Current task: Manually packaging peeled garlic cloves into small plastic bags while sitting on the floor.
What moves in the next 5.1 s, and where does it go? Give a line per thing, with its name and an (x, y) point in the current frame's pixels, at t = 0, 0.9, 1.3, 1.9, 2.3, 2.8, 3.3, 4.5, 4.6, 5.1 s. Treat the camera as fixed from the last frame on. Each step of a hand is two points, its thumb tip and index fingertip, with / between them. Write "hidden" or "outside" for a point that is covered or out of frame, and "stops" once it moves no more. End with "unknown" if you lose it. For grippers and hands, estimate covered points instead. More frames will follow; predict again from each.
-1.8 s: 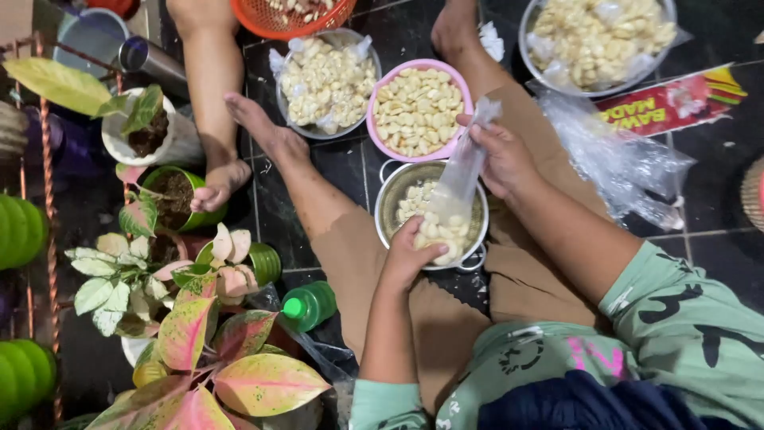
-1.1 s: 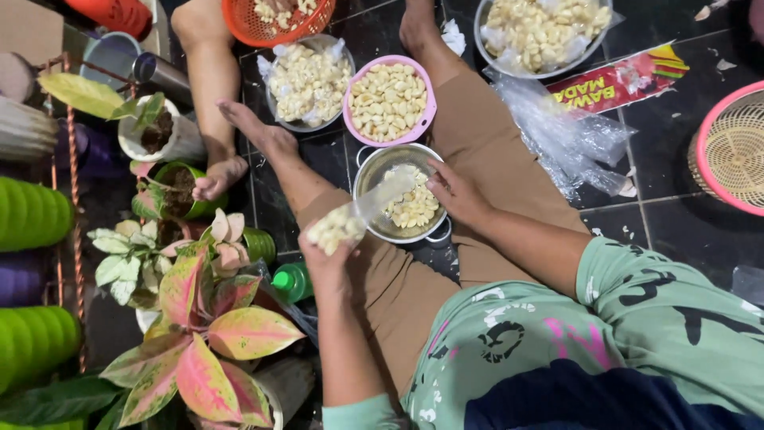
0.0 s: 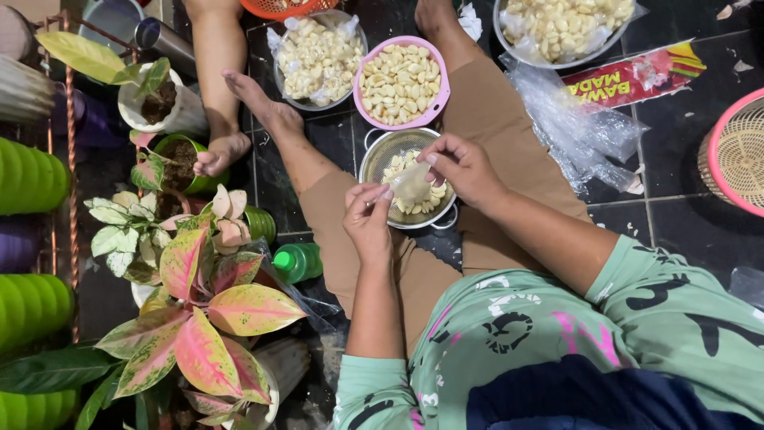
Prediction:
small clear plastic garlic bag: (409, 183) (431, 134) (591, 64) (525, 98) (525, 98) hidden hidden hidden hidden hidden
left hand: (392, 191)/(386, 185) outside unknown
right hand: (431, 158)/(426, 155) (457, 123)/(457, 124) (689, 34)/(697, 30) (562, 81)/(577, 42) (556, 102)/(544, 95) (532, 105)/(530, 101) (502, 84)/(502, 81) (422, 151)/(434, 154) stops

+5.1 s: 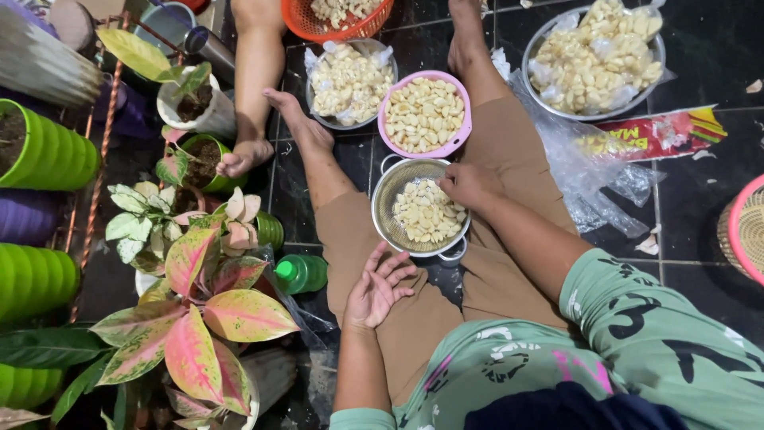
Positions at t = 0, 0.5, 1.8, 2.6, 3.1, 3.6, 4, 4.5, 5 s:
small clear plastic garlic bag: hidden hidden (376, 91) (385, 99) (427, 278) (428, 302) (418, 310) (444, 300) (452, 311)
left hand: (365, 272)/(384, 242) (365, 269)/(385, 239) (404, 104)/(390, 85) (365, 106)/(372, 101) (418, 254)/(431, 254) (421, 277)/(431, 265) (402, 276)/(431, 277) (431, 279)/(427, 279) (448, 286)/(446, 286)
right hand: (445, 182)/(453, 186) (448, 188)/(458, 192) (441, 211)/(454, 212) (438, 200)/(448, 204) (446, 219)/(455, 225) (450, 265)/(451, 261) (438, 281)/(434, 272) (445, 286)/(454, 288) (471, 296)/(473, 306)

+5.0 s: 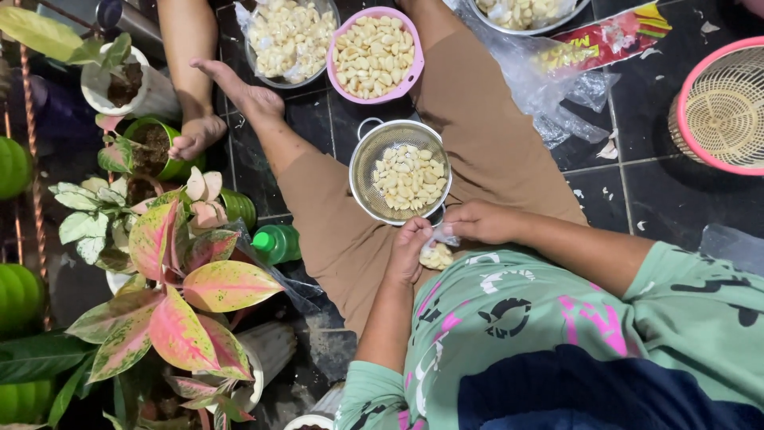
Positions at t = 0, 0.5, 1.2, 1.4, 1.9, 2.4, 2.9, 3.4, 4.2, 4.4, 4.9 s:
small clear plastic garlic bag: (437, 250) (457, 219) (446, 196) (446, 195) (456, 183) (385, 167) (351, 206) (402, 206) (405, 187) (404, 184) (432, 187)
left hand: (429, 229)/(428, 229) (455, 247)/(452, 227) (447, 238)/(442, 221) (438, 232)/(433, 213) (440, 245)/(437, 221) (336, 225)/(323, 211) (342, 227)/(316, 211) (417, 229)/(400, 198) (405, 207)/(391, 193) (379, 193)/(379, 192) (405, 198)/(402, 192)
right hand: (451, 229)/(455, 239) (523, 164)/(516, 179) (454, 186)/(455, 185) (459, 184)/(459, 168) (476, 113)/(472, 114) (498, 133)/(476, 149) (499, 137)/(479, 146) (426, 214)/(414, 190) (417, 170)/(416, 167) (421, 163)/(422, 160) (426, 201)/(415, 148)

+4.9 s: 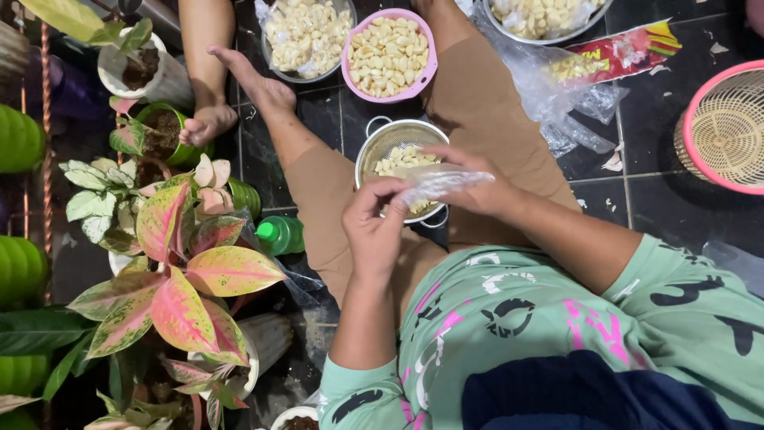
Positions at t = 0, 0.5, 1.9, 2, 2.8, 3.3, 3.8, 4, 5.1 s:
small clear plastic garlic bag: (436, 185) (601, 62) hidden hidden hidden hidden hidden hidden hidden
small clear plastic garlic bag: hidden hidden hidden hidden (293, 36) (373, 165) (407, 175) (410, 178) (389, 165)
left hand: (409, 193)/(407, 188) (355, 229)/(349, 218) (331, 88)/(314, 71) (318, 74)/(298, 57) (288, 39)/(283, 36) (354, 160)/(339, 149) (396, 166)/(390, 153) (401, 166)/(399, 150) (389, 155)/(384, 152)
right hand: (429, 199)/(420, 147) (618, 39)/(635, 17) (401, 179)/(406, 182) (400, 175)/(406, 181) (403, 174)/(408, 176) (400, 162)/(401, 170) (404, 154)/(402, 156) (407, 153)/(408, 156) (403, 182)/(404, 170)

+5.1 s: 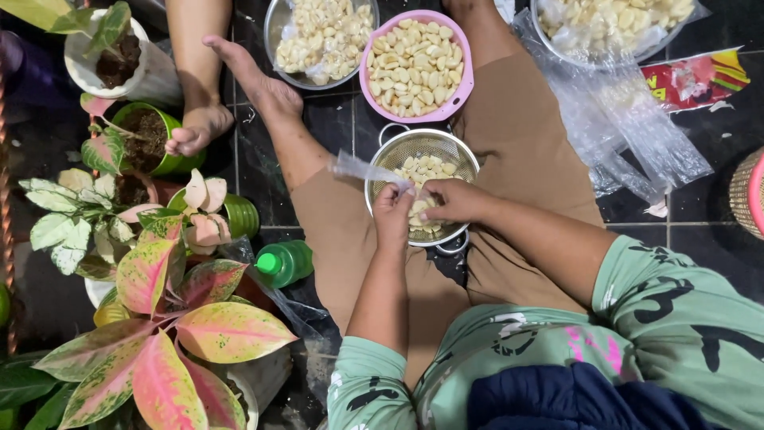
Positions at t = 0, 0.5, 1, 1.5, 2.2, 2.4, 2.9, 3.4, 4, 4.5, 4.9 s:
small clear plastic garlic bag: (412, 201) (409, 201) (405, 203) (440, 197) (434, 245) (429, 227) (423, 218) (428, 225) (413, 224) (634, 200) (567, 172)
metal colander with two handles: (423, 186) (423, 186) (423, 186) (423, 186) (423, 186) (423, 186) (423, 186) (423, 186) (415, 195) (423, 204) (426, 205)
left hand: (414, 191)/(409, 190) (417, 195)/(416, 187) (325, 189)/(320, 184) (408, 238)/(392, 220) (429, 270)/(421, 251) (434, 267)/(413, 238) (404, 241)/(395, 223) (409, 244)/(411, 237) (452, 271)/(444, 246) (461, 279)/(454, 252) (459, 275)/(456, 248)
right hand: (425, 220)/(426, 203) (427, 201)/(424, 200) (443, 201)/(442, 205) (471, 208)/(469, 214) (454, 299)/(443, 240) (451, 257)/(445, 228) (452, 235)/(440, 211) (453, 229)/(444, 215) (451, 231)/(438, 221) outside (647, 66)/(702, 25)

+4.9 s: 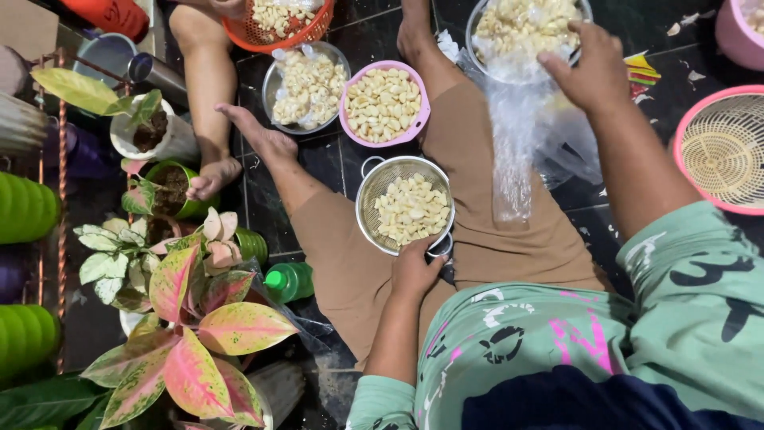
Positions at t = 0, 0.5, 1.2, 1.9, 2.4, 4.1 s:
small clear plastic garlic bag: (513, 155) (465, 147) (439, 269) hidden hidden hidden
metal colander with two handles: (405, 205) (402, 207) (405, 199) (413, 199) (427, 196) (400, 211)
left hand: (441, 259)/(436, 237) (444, 257)/(435, 240) (432, 235)/(433, 215) (431, 247)/(427, 232) (479, 214)/(482, 202) (374, 250)/(371, 244)
right hand: (546, 60)/(575, 24) (475, 173)/(485, 132) (543, 318)/(528, 287) (599, 125)/(572, 102) (522, 170)/(534, 127) outside

